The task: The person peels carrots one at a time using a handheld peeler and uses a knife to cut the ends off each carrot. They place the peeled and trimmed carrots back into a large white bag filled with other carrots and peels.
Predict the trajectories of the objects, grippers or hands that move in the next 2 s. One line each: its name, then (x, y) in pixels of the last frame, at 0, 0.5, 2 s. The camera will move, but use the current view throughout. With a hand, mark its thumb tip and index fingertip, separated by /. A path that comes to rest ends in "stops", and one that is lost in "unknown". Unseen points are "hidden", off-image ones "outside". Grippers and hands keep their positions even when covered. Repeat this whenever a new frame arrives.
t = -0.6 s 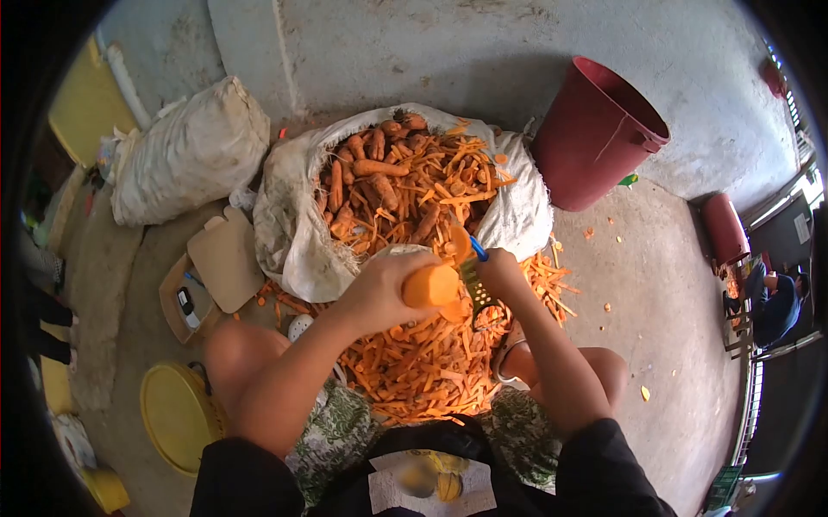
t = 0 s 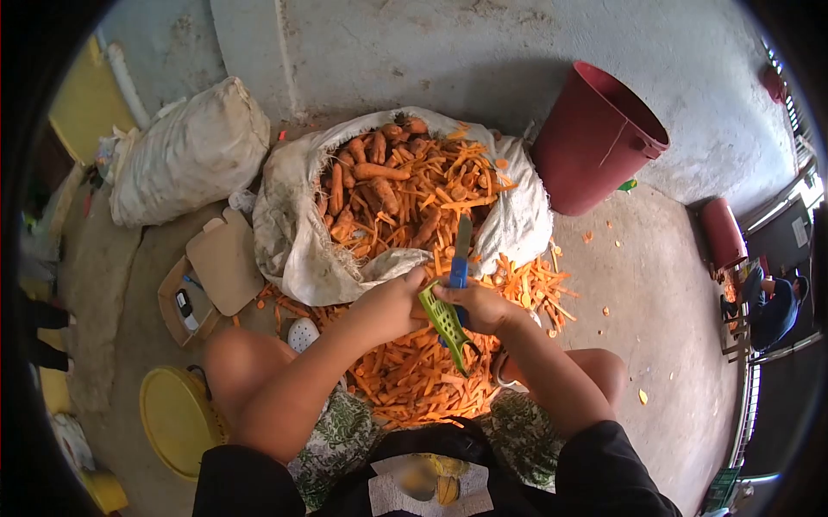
peeled orange carrot: (528, 209) (574, 163) hidden
blue-handled knife: (461, 262) (600, 184) (519, 225)
green handheld peeler: (446, 324) (585, 177) (523, 260)
left hand: (428, 324)/(422, 290) (391, 327)/(382, 301) (362, 251)/(359, 250)
right hand: (436, 283)/(425, 290) (599, 151)/(586, 153) (522, 233)/(530, 236)

